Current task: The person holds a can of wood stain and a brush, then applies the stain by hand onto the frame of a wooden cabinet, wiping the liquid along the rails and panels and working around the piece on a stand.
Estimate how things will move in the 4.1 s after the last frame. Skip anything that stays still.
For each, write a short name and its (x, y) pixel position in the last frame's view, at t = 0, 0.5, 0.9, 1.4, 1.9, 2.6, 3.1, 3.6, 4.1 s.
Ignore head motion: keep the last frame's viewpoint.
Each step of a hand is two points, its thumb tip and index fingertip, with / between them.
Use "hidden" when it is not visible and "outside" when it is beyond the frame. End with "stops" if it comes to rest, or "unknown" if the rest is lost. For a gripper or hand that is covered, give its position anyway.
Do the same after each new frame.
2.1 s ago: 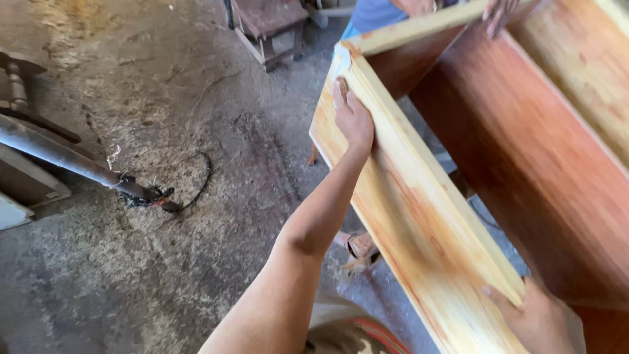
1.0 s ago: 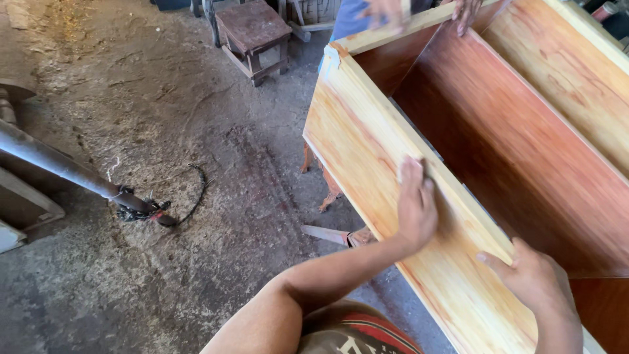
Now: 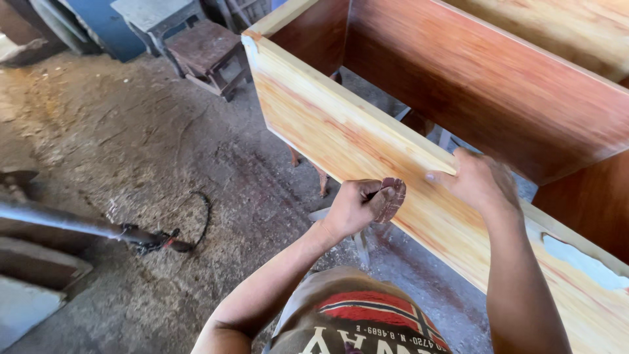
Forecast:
folded reddish-brown sandpaper: (390, 199) (381, 218) (401, 254) (425, 255) (483, 244) (374, 143) (333, 126) (437, 178) (502, 210)
left hand: (393, 189)/(400, 193) (384, 218)/(389, 210) (392, 258)/(406, 251) (408, 130)/(425, 95) (418, 106)/(419, 84) (416, 113)/(417, 92) (418, 114)/(424, 86) (412, 117)/(416, 88) (410, 114)/(412, 88)
right hand: (426, 176)/(459, 167) (423, 175)/(454, 159) (385, 276)/(397, 243) (414, 254)/(422, 251) (497, 249)/(504, 241) (384, 130)/(411, 122) (311, 120)/(322, 100) (448, 169)/(481, 177) (501, 200)/(535, 199)

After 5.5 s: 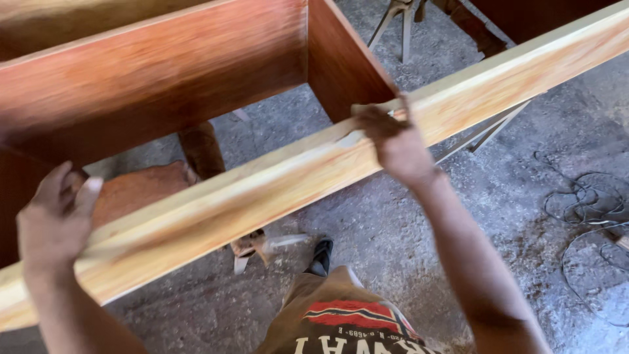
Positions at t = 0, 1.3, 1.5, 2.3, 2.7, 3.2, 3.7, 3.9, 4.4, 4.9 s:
folded reddish-brown sandpaper: (378, 116) (467, 167) (464, 162) (463, 92) (460, 90) (434, 98) (376, 126) (437, 99) (395, 125) (379, 130)
left hand: (94, 184)/(69, 173) (481, 179)/(462, 154) (466, 162)/(460, 150) (475, 77)/(451, 86) (471, 81)/(446, 89) (444, 90)/(420, 96) (394, 117)/(368, 124) (441, 94)/(417, 101) (411, 114)/(386, 118) (407, 116)/(383, 124)
right hand: (378, 124)/(361, 124) (468, 153)/(464, 157) (461, 152)/(456, 154) (493, 69)/(495, 46) (502, 71)/(501, 44) (499, 75)/(497, 47) stops

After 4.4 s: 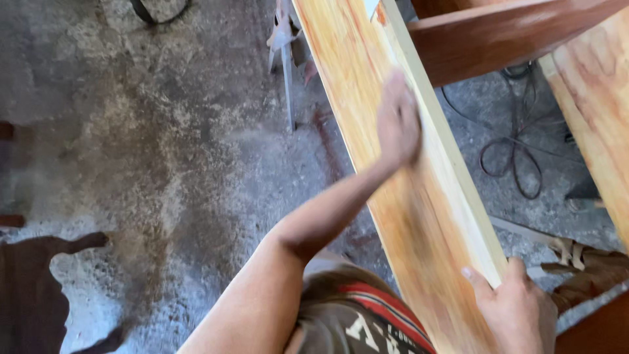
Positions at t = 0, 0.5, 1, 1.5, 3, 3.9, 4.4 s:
folded reddish-brown sandpaper: (396, 82) (391, 71) (432, 151) (431, 152) outside outside outside
left hand: (409, 97)/(405, 76) (407, 108)/(399, 87) (439, 160)/(431, 129) (435, 164)/(445, 133) (561, 257)/(599, 240) (509, 221)/(525, 198) (503, 207)/(500, 191)
right hand: (468, 270)/(506, 276) (468, 274)/(507, 282) (463, 272)/(500, 279) (462, 269)/(494, 273) outside outside outside

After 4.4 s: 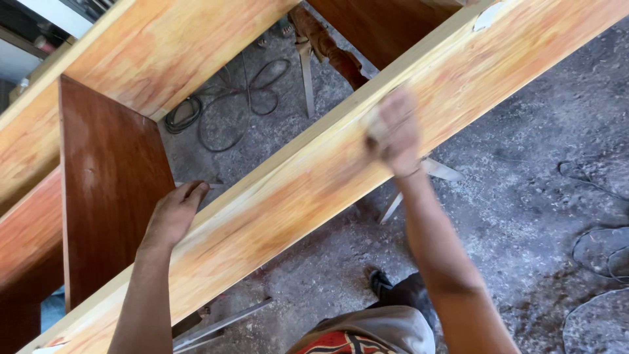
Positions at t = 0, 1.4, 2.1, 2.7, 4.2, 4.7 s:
folded reddish-brown sandpaper: (381, 120) (356, 134) (467, 92) (474, 82) (422, 121) (456, 76)
left hand: (206, 186)/(203, 183) (192, 184)/(186, 173) (424, 102)/(401, 22) (424, 104)/(401, 21) (421, 91)/(391, 23) (423, 82)/(392, 19)
right hand: (365, 125)/(360, 115) (361, 142)/(373, 114) (457, 97)/(476, 82) (458, 96)/(477, 80) (420, 116)/(438, 97) (441, 77)/(461, 56)

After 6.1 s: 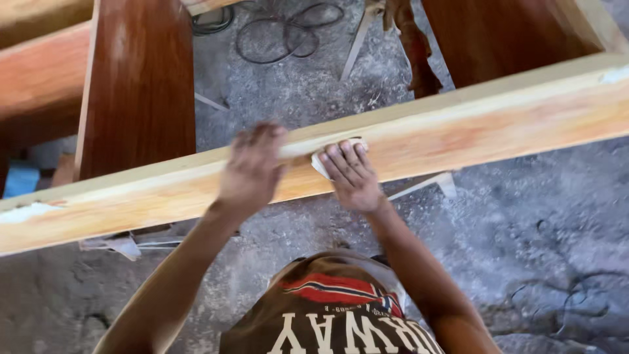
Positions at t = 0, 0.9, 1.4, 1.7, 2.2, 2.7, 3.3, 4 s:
folded reddish-brown sandpaper: (336, 157) (277, 235) (244, 156) (185, 162) (218, 161) (274, 153) (134, 191) (193, 174)
left hand: (285, 162)/(277, 129) (299, 231)/(304, 220) (247, 144)/(219, 150) (209, 157)/(196, 156) (227, 159)/(204, 164) (265, 149)/(238, 145) (141, 189)/(143, 179) (172, 171)/(150, 170)
right hand: (339, 165)/(329, 143) (270, 242)/(265, 231) (344, 120)/(363, 93) (333, 128)/(347, 97) (329, 130)/(340, 102) (335, 128)/(349, 99) (356, 123)/(373, 97) (373, 118)/(381, 97)

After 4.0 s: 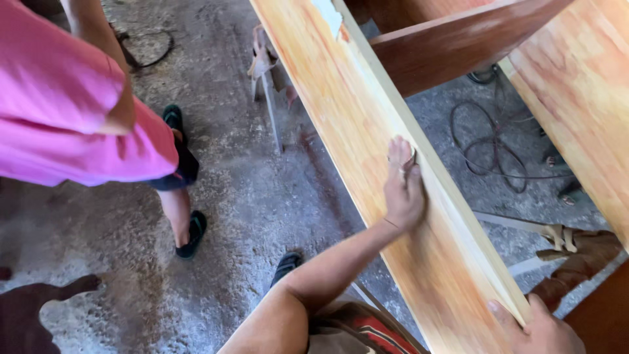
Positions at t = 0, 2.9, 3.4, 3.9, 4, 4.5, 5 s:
folded reddish-brown sandpaper: (406, 159) (341, 109) (264, 96) (260, 46) (276, 44) (296, 73) (297, 182)
left hand: (406, 140)/(399, 117) (345, 109)/(348, 120) (268, 99)/(274, 109) (268, 50)/(269, 55) (276, 50)/(282, 48) (289, 68)/(299, 74) (341, 125)/(364, 121)

